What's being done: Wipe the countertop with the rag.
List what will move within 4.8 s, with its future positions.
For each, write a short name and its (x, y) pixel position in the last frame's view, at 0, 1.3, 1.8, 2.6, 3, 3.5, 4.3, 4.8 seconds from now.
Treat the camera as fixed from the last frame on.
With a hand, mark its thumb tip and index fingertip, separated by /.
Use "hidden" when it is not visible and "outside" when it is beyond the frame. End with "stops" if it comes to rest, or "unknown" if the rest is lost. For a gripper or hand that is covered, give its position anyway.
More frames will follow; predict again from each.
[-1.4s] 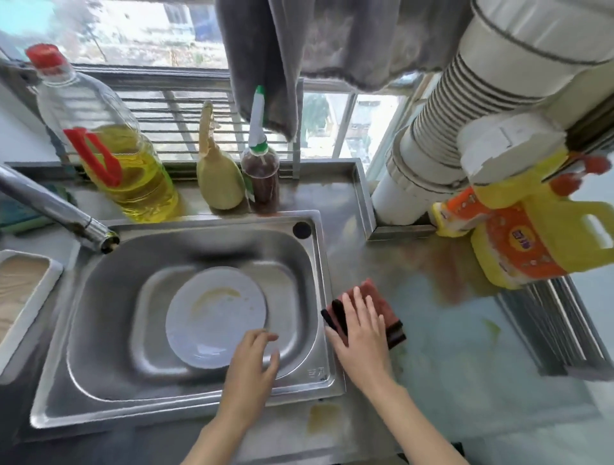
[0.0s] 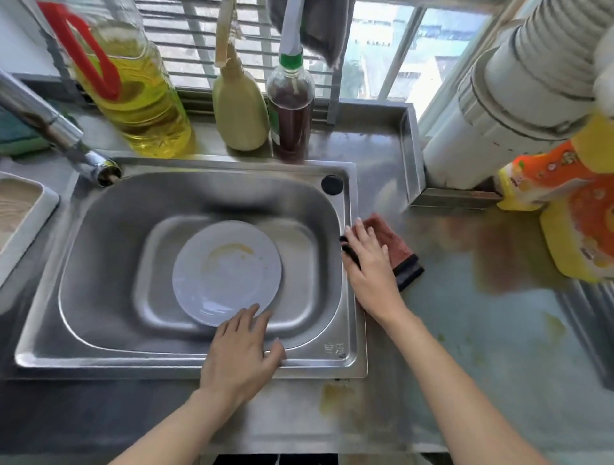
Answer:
reddish-brown rag with black trim: (384, 253) (493, 376) (500, 325) (500, 253) (497, 248) (520, 275) (515, 347) (548, 356)
left hand: (276, 338)/(271, 307) (305, 338)/(302, 312) (400, 266)/(385, 234) (389, 268)/(381, 243) (394, 265)/(383, 240) (400, 266)/(386, 237) (395, 268)/(384, 240) (483, 309)/(487, 283)
right hand: (341, 250)/(344, 222) (453, 348)/(458, 320) (461, 296)/(484, 277) (467, 235)/(478, 214) (465, 235)/(472, 210) (488, 251)/(501, 233) (478, 338)/(480, 307) (506, 347)/(511, 317)

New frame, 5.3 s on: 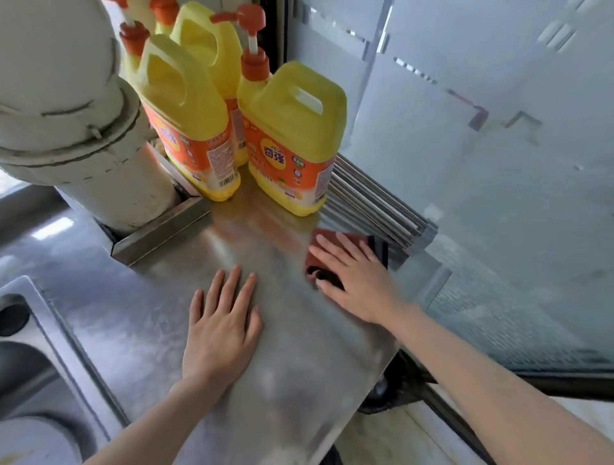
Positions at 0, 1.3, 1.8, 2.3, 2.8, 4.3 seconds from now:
reddish-brown rag with black trim: (345, 259) (409, 295) (342, 287) (276, 336) (228, 367) (222, 371)
left hand: (256, 306)/(251, 273) (260, 304)/(254, 275) (171, 436)/(161, 391) (155, 452)/(132, 399) (158, 445)/(123, 399) (125, 445)/(99, 407)
right hand: (318, 279)/(311, 244) (375, 294)/(383, 261) (310, 295)/(307, 261) (253, 364)/(234, 327) (207, 409)/(179, 374) (184, 413)/(172, 355)

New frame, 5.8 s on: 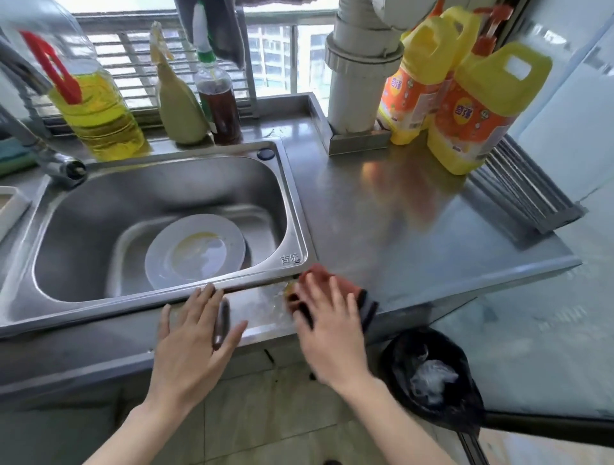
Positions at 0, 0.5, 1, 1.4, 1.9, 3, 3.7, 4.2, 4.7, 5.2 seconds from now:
reddish-brown rag with black trim: (330, 298) (294, 308) (280, 307) (267, 316) (220, 327) (157, 347) (137, 346) (14, 378) outside outside
left hand: (246, 320)/(223, 287) (247, 348)/(214, 278) (194, 333)/(184, 296) (320, 312)/(300, 292) (279, 313)/(256, 298) (203, 337)/(168, 332) (177, 330)/(146, 331) (63, 345)/(13, 334) outside outside
right hand: (294, 308)/(293, 274) (250, 329)/(258, 286) (232, 323)/(247, 282) (324, 268)/(322, 239) (322, 269)/(321, 242) (223, 300)/(225, 277) (222, 298)/(223, 274) (90, 341)/(93, 310) (57, 348)/(57, 317) (54, 346)/(54, 316)

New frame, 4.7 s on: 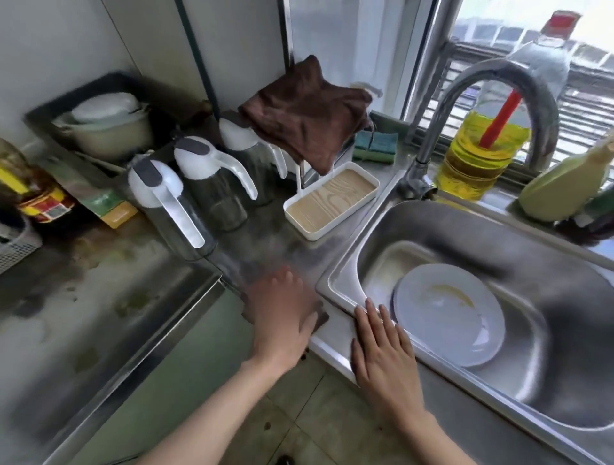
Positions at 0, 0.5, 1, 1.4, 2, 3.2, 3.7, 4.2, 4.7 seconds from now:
reddish-brown rag with black trim: (282, 299) (275, 276) (272, 263) (307, 267) (291, 266) (234, 278) (206, 302) (136, 316) (96, 351)
left hand: (320, 313)/(298, 276) (311, 288)/(300, 252) (303, 260)/(302, 240) (348, 296)/(346, 253) (321, 276)/(323, 247) (264, 283)/(255, 271) (189, 297)/(187, 272) (10, 409)/outside (9, 415)/(6, 399)
right hand: (357, 341)/(361, 310) (357, 339)/(360, 308) (357, 339)/(361, 308) (356, 339)/(365, 307) (358, 338)/(364, 308) (328, 300)/(341, 278) (234, 323)/(229, 295) (100, 351)/(109, 321) (78, 388)/(76, 373)

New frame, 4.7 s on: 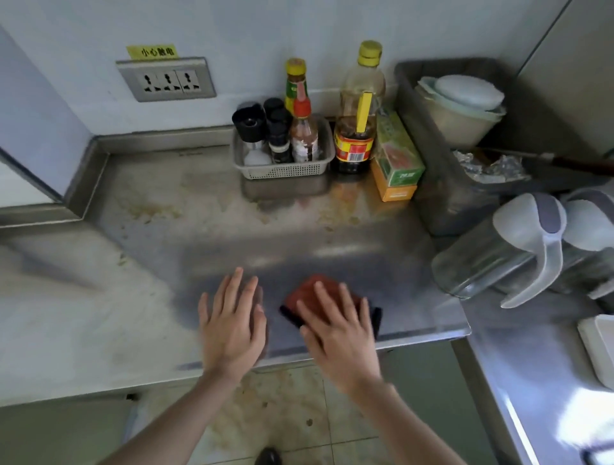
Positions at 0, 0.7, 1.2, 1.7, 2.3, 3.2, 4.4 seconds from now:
reddish-brown rag with black trim: (328, 306) (367, 258) (343, 236) (346, 209) (332, 195) (268, 192) (261, 298)
left hand: (257, 306)/(253, 285) (256, 297)/(255, 275) (281, 276)/(281, 262) (279, 270)/(282, 257) (279, 273)/(282, 256) (209, 302)/(206, 284) (195, 307)/(197, 289)
right hand: (305, 328)/(301, 308) (347, 261)/(348, 240) (328, 246)/(325, 230) (331, 215)/(326, 201) (312, 198)/(311, 182) (254, 200)/(247, 186) (259, 325)/(241, 307)

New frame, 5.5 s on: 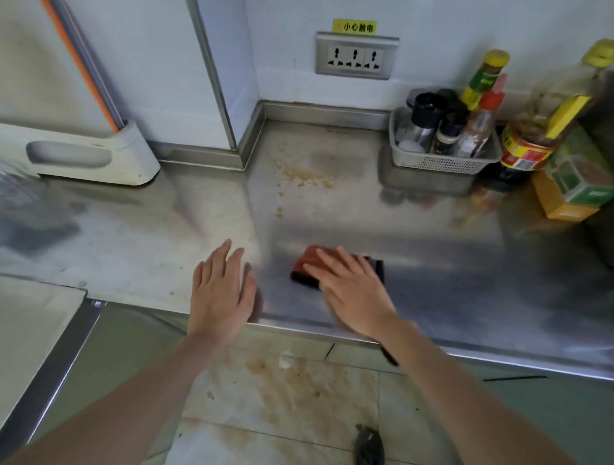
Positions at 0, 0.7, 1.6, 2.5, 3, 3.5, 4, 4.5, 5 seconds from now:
reddish-brown rag with black trim: (334, 269) (351, 191) (341, 143) (303, 131) (285, 136) (283, 158) (281, 203) (254, 210) (212, 253)
left hand: (248, 273)/(240, 256) (260, 208)/(256, 190) (247, 201)/(242, 190) (246, 201)/(243, 190) (246, 203)/(243, 191) (245, 200)/(242, 189) (224, 214)/(224, 201) (213, 232)/(213, 223) (122, 277)/(132, 266)
right hand: (323, 279)/(305, 257) (335, 197)/(327, 178) (330, 145)/(325, 133) (287, 137)/(283, 126) (267, 139)/(265, 134) (269, 165)/(261, 160) (269, 214)/(256, 208) (243, 225)/(230, 217) (195, 267)/(193, 258)

